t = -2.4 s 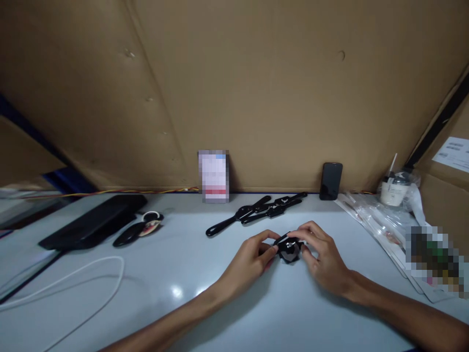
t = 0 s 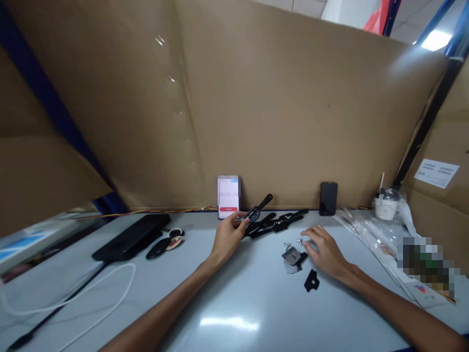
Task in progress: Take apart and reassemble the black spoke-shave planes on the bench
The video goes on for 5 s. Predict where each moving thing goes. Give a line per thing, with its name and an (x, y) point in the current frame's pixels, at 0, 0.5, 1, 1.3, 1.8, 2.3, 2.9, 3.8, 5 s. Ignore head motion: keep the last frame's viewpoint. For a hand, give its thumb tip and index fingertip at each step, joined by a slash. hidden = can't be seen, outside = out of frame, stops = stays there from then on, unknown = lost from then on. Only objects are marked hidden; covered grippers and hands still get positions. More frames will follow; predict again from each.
black spokeshave body: (254, 213) (254, 214) (258, 227) (264, 229) (258, 235) stops
black spokeshave body: (281, 225) (278, 226) (291, 239) (295, 239) (296, 240) (295, 239) (323, 236) (295, 259) (293, 261)
slotted steel blade: (292, 256) (292, 256) (292, 256) (292, 256) (292, 256) (291, 261) (277, 241) hidden (268, 243)
black cap plate: (311, 282) (311, 282) (311, 282) (311, 282) (302, 273) (280, 268) (277, 260) (280, 244) (278, 245)
slotted steel blade: (291, 267) (291, 267) (291, 267) (291, 267) (291, 267) (295, 264) (290, 243) (285, 235) (285, 235)
left hand: (253, 218)/(251, 217) (251, 217)/(251, 218) (251, 229)/(255, 226) (253, 232)/(256, 228) (266, 235)/(270, 234) (282, 258)/(289, 253) (287, 263)/(295, 260) (284, 267)/(288, 259) (284, 270)/(287, 265)
right hand: (305, 241)/(299, 237) (281, 236)/(276, 230) (295, 240)/(294, 246) (306, 235)/(302, 234) (308, 283)/(296, 261) (306, 242)/(303, 239) (337, 246)/(336, 245) (306, 253)/(300, 251) (305, 257)/(294, 266)

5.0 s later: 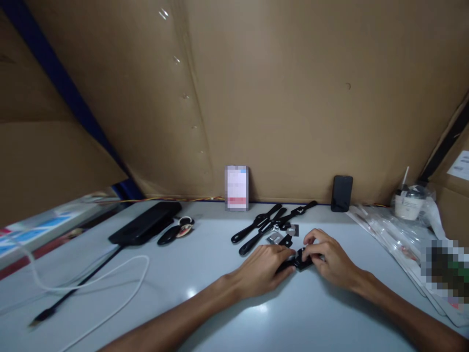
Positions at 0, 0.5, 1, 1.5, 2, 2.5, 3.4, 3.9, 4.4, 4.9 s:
right hand: (315, 255)/(303, 265) (305, 251)/(302, 255) (305, 253)/(299, 260) (310, 255)/(300, 262) (311, 255)/(299, 257) (311, 255)/(298, 260) (313, 255)/(302, 265) (315, 253)/(305, 262) (313, 256)/(298, 262) (304, 255)/(297, 251)

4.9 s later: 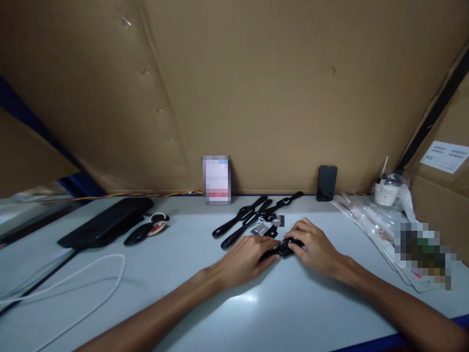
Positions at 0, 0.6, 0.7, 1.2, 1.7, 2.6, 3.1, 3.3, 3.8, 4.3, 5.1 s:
black spokeshave body: (285, 249) (291, 253) (292, 254) (295, 251) (297, 251) (276, 232) (289, 220) stops
black spokeshave body: (284, 201) (284, 201) (284, 201) (284, 201) (283, 203) (296, 253) (303, 244) (290, 253) (288, 249) stops
black cap plate with blade: (286, 247) (291, 241) (294, 234) (293, 210) stops
left hand: (278, 254)/(282, 247) (279, 259)/(282, 253) (278, 259)/(283, 254) (277, 254)/(284, 251) (286, 283)/(299, 274) (269, 226)/(270, 236) (277, 241)/(279, 244) (279, 256)/(281, 253) (277, 256)/(289, 241) (275, 254)/(291, 245) (273, 253)/(288, 236)
right hand: (290, 244)/(283, 240) (293, 245)/(294, 237) (295, 236)/(297, 228) (302, 217)/(298, 210) (293, 209)/(279, 205) (300, 261)/(290, 253) (305, 252)/(297, 245) (295, 258)/(285, 248) (295, 252)/(295, 246) (292, 250)/(298, 244) (296, 233)/(298, 239)

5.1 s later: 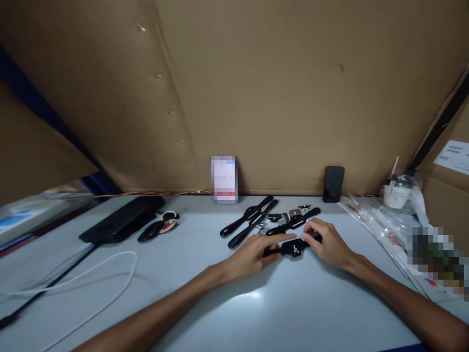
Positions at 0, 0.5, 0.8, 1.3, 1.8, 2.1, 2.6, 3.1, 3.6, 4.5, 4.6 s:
right hand: (303, 234)/(305, 240) (303, 246)/(297, 256) (302, 250)/(289, 254) (306, 250)/(289, 253) (298, 245)/(298, 246) (299, 240)/(298, 244) (296, 243)/(294, 246) (294, 248)/(292, 255) (296, 248)/(293, 251) (305, 247)/(286, 241) (302, 247)/(285, 239)

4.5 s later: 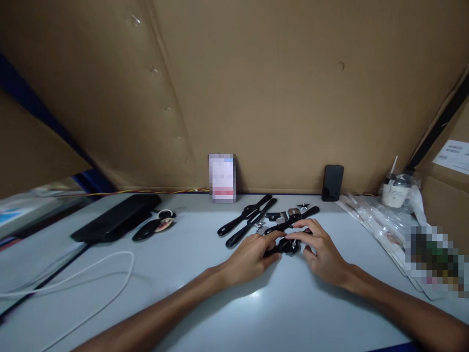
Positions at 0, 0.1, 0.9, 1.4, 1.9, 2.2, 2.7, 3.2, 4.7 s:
black spokeshave body: (287, 244) (287, 245) (280, 232) (283, 236) (285, 237) (287, 238) (285, 240) (285, 235) (283, 235)
slotted steel blade: hidden hidden hidden hidden hidden hidden hidden (289, 243) (303, 246)
black cap plate: hidden hidden hidden hidden hidden hidden (294, 247) (301, 248) (325, 224)
left hand: (277, 254)/(286, 239) (277, 253)/(286, 237) (261, 240)/(287, 223) (274, 246)/(282, 227) (274, 249)/(283, 231) (275, 250)/(284, 233) (274, 250)/(284, 230) (271, 246)/(281, 228) (271, 245)/(277, 230)
right hand: (304, 246)/(285, 240) (301, 246)/(284, 238) (294, 252)/(287, 254) (299, 246)/(291, 237) (297, 247)/(287, 237) (302, 242)/(288, 248) (295, 249)/(283, 242) (302, 249)/(288, 250) (326, 218)/(329, 223)

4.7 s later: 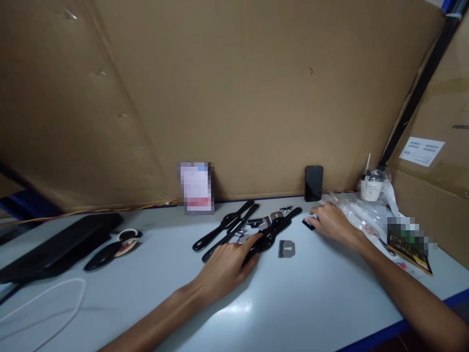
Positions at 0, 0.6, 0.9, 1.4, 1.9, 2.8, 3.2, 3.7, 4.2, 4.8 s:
black spokeshave body: (266, 241) (266, 240) (265, 240) (267, 241) (267, 243) (281, 264) (282, 262) (283, 259) (284, 258) (279, 260)
slotted steel blade: (287, 248) (287, 248) (287, 248) (287, 248) (290, 255) (280, 249) (284, 266) (284, 264) (284, 263) (281, 264)
black cap plate: (309, 224) (299, 230) (295, 235) (295, 235) (296, 234) (296, 234) (296, 234) (296, 234) (297, 234) (287, 247)
left hand: (253, 253)/(260, 236) (253, 253)/(260, 236) (253, 253)/(260, 237) (253, 254)/(260, 237) (255, 256)/(265, 237) (265, 271)/(272, 262) (266, 271)/(278, 264) (264, 270)/(279, 268) (265, 269)/(280, 265) (264, 269)/(271, 256)
right hand: (309, 218)/(312, 222) (300, 228)/(294, 228) (306, 218)/(301, 219) (294, 236)/(286, 231) (290, 264)/(282, 250) (283, 248)/(279, 244) (286, 251)/(277, 255) (306, 215)/(298, 217) (301, 237)/(296, 235) (288, 246)/(289, 241)

